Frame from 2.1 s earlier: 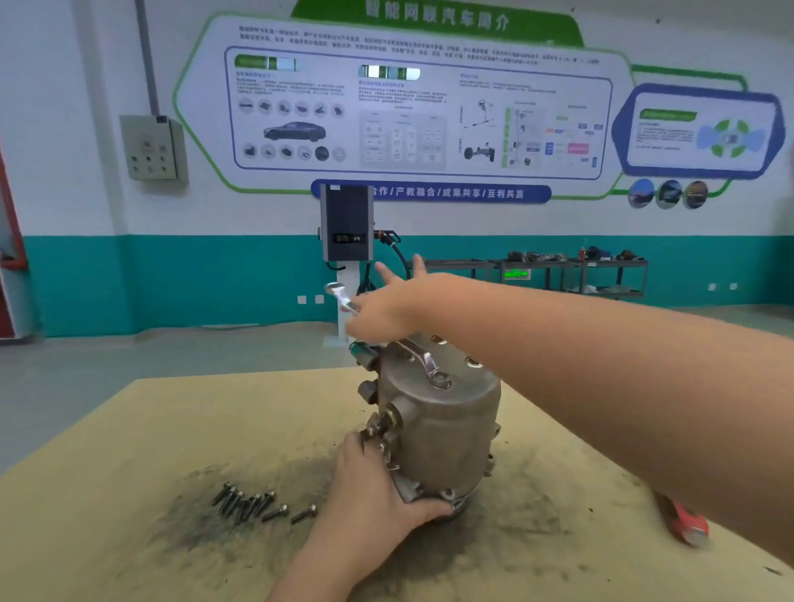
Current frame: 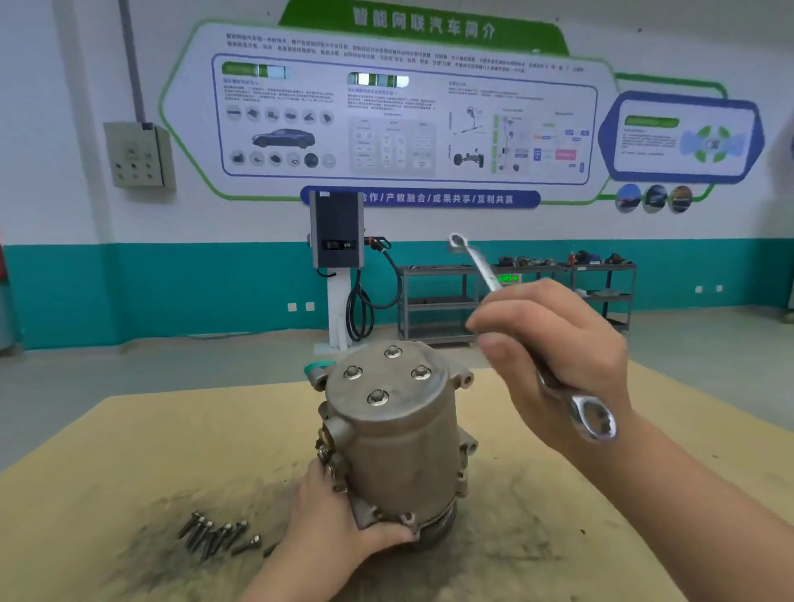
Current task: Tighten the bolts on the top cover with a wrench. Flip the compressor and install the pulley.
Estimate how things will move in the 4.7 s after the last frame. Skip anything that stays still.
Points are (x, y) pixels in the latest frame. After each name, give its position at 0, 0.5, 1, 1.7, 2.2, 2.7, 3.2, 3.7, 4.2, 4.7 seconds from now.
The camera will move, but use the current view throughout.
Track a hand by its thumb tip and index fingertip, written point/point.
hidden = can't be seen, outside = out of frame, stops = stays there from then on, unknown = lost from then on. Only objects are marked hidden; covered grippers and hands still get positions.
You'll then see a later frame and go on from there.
metal compressor with pulley: (395, 447) (421, 442) (427, 450) (420, 432) (421, 444) (481, 407) (493, 438) (424, 463) (423, 458) (416, 462)
silver ring wrench: (521, 329) (562, 453) (585, 491) (576, 491) stops
left hand: (427, 542)/(358, 432) (339, 439)/(350, 457) (497, 436)/(463, 338) (471, 385)/(442, 334) (470, 427)/(463, 352) (505, 479)/(510, 278) (477, 546)/(422, 400) (448, 557)/(347, 395) (425, 455)/(377, 396) (405, 456)/(356, 404)
right hand: (472, 315)/(460, 334) (555, 470)/(540, 461) (590, 499)/(577, 494) (455, 453)/(414, 449) unknown

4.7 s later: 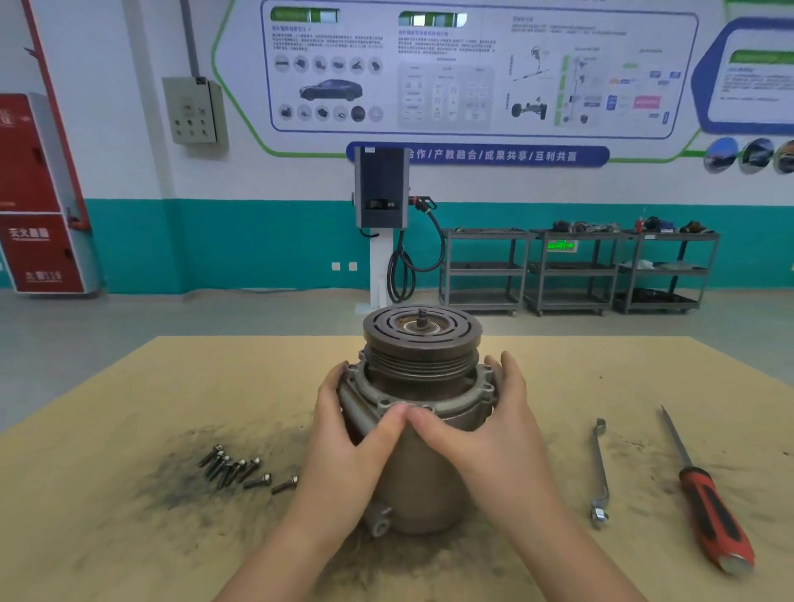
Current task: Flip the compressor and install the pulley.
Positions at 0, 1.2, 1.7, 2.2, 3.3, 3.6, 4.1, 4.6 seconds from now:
silver ring wrench: (600, 473) (601, 460) (509, 395) (496, 410) (520, 470) (518, 471) (519, 476) (498, 486)
dark bolt with silver head: (285, 484) hidden (388, 386) stops
dark bolt with silver head: (258, 482) (258, 482) (258, 482) hidden (354, 361) stops
left hand: (403, 414)/(363, 358) (303, 430)/(310, 434) (384, 381)/(389, 373) (283, 377)/(291, 377) (355, 347)/(362, 343) (354, 358)/(369, 356) (239, 387)/(244, 379) (261, 464)/(259, 457)
right hand: (407, 427)/(491, 339) (605, 474)/(613, 466) (496, 409)/(494, 403) (425, 438)/(479, 429) (443, 442)/(501, 364) (448, 439)/(502, 366) (449, 435)/(495, 371) (421, 452)/(483, 372)

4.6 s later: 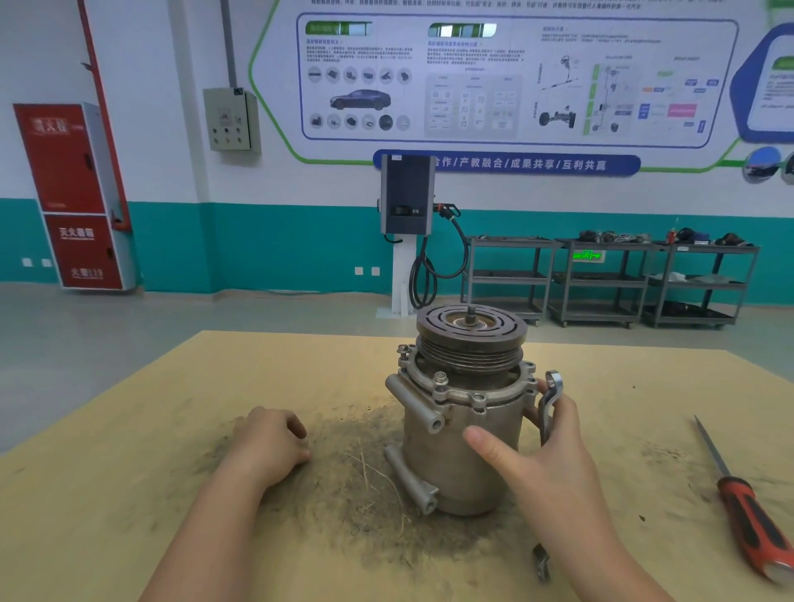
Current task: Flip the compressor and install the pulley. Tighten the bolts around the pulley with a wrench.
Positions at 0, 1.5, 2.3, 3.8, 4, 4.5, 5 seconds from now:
silver ring wrench: (547, 472) (545, 470) (579, 456) (561, 459) stops
dark bolt with silver head: hidden (286, 461) (286, 461) (455, 364) (460, 365) (455, 373) (451, 375)
left hand: (307, 450)/(305, 443) (422, 356)/(433, 328) (394, 443)/(414, 455) (440, 366)/(450, 350) (446, 365)/(457, 353) (442, 378)/(453, 367) (421, 384)/(446, 361)
right hand: (473, 439)/(527, 371) (464, 433)/(516, 376) (499, 418)/(532, 406) (483, 438)/(520, 366) stops

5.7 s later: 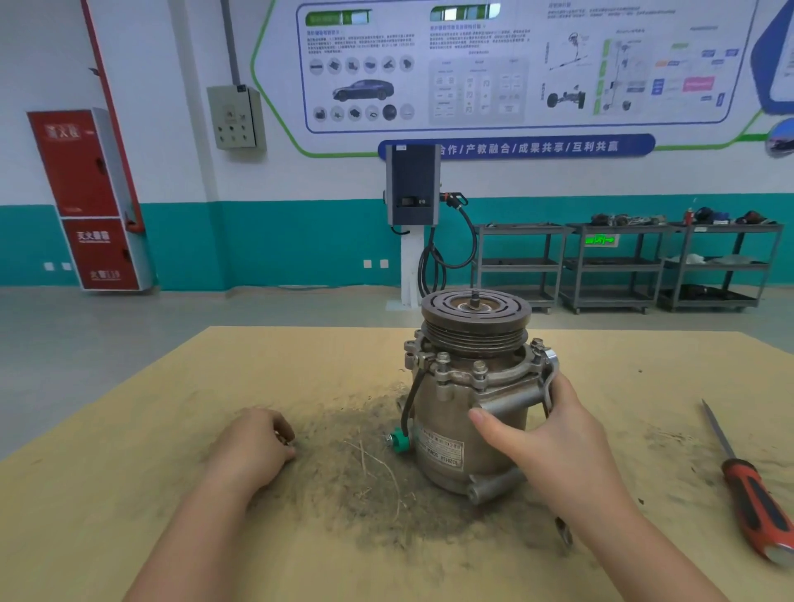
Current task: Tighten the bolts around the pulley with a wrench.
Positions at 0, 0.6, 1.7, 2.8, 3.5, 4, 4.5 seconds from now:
metal compressor with pulley: (471, 396) (469, 398) (468, 396) (451, 409) stops
silver ring wrench: (555, 441) (570, 436) (573, 440) (559, 438) stops
dark bolt with silver head: (351, 393) (407, 341) (456, 388) stops
dark bolt with silver head: (275, 440) (275, 440) (275, 440) hidden (336, 382) (412, 363) (422, 374)
left hand: (293, 449)/(293, 440) (398, 342)/(408, 330) (392, 343)/(400, 321) (284, 431)/(276, 413) (347, 366)/(348, 369) (418, 358)/(415, 352) (427, 373)/(428, 373)
right hand: (473, 418)/(509, 362) (498, 407)/(522, 379) (507, 409)/(516, 361) (476, 416)/(516, 352) (485, 422)/(510, 347) (497, 401)/(522, 351) (497, 401)/(520, 350)

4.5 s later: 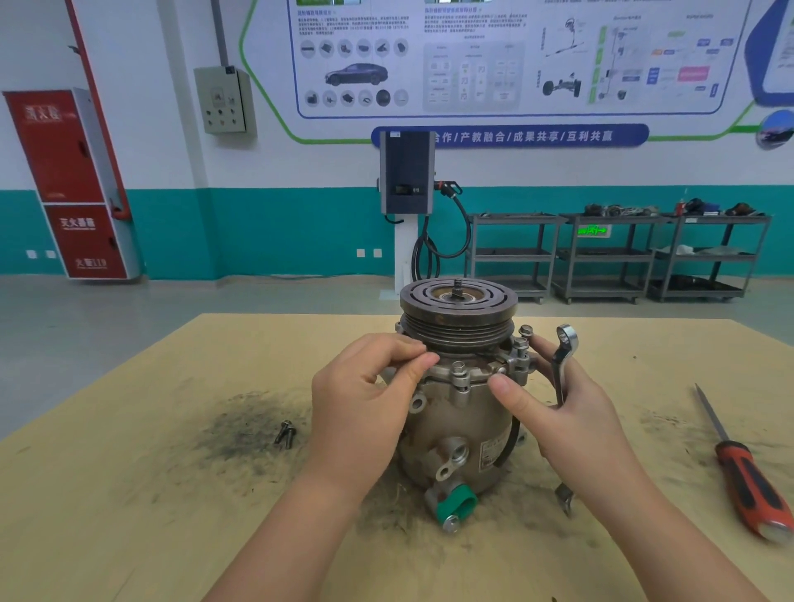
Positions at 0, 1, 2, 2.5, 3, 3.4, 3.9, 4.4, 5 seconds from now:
silver ring wrench: (564, 416) (559, 420) (536, 414) (601, 408) (571, 412) (572, 410) (570, 412) (568, 413) (629, 400)
dark bolt with silver head: (424, 356) (503, 368) stops
dark bolt with silver head: (282, 433) (287, 425) (387, 333) (417, 364) stops
dark bolt with silver head: (290, 437) (290, 437) (290, 437) (321, 408) (344, 386) (358, 373) (399, 342) (395, 349) (383, 322)
left hand: (429, 355)/(431, 355) (282, 411)/(292, 411) (362, 315)/(387, 328) (379, 341)/(415, 350) (318, 455)/(327, 443) (353, 363)/(365, 357) (384, 338)/(405, 336) (389, 347)/(400, 327) (419, 380)/(337, 297)
right hand: (501, 382)/(523, 332) (488, 393)/(519, 331) (450, 417)/(517, 309) (521, 409)/(534, 322) (481, 423)/(504, 337) (488, 425)/(520, 332) (484, 423)/(514, 328) (490, 420)/(516, 337) (644, 333)/(603, 349)

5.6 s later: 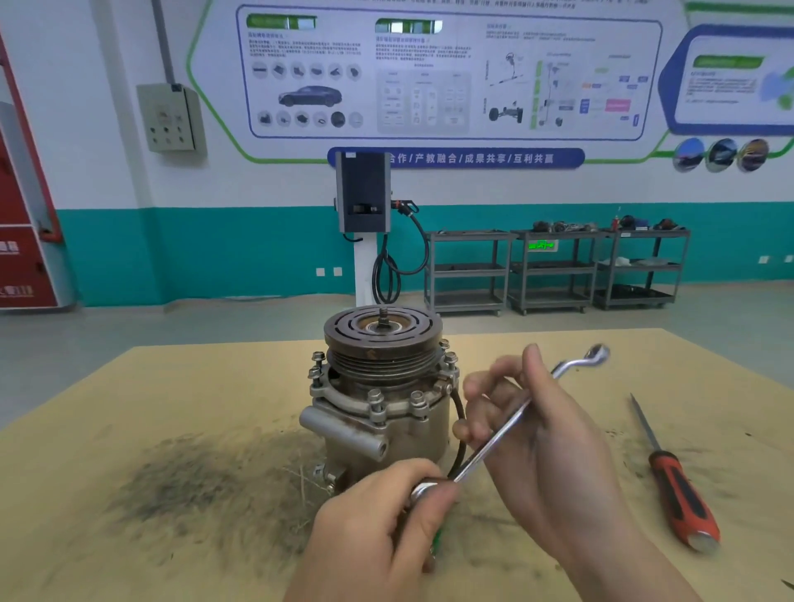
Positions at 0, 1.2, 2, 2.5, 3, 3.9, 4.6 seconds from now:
silver ring wrench: (511, 422) (533, 376) (477, 338) (502, 499) (362, 434) (510, 377) (408, 403)
dark bolt with silver head: (417, 400) (417, 400) (389, 396) (379, 412) (390, 405) (404, 397) (400, 399)
left hand: (462, 512)/(465, 485) (407, 403)/(308, 336) (386, 426)/(320, 359) (400, 443)/(318, 390) (391, 450)/(342, 398) (395, 449)/(331, 397) (390, 446)/(336, 401)
right hand: (528, 350)/(489, 375) (527, 353)/(522, 342) (456, 327)/(459, 320) (477, 448)/(454, 454) (331, 390)/(325, 383) (510, 359)/(509, 363) (362, 380)/(347, 387)

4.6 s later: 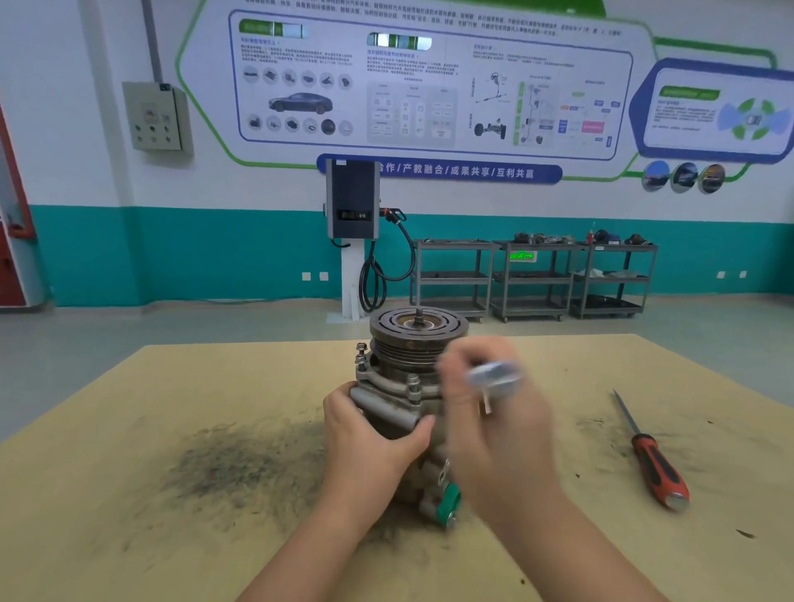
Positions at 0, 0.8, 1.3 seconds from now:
silver ring wrench: (478, 376) (549, 387) (391, 424)
right hand: (442, 359)/(427, 366) (546, 364)/(546, 369) (381, 416)/(378, 409)

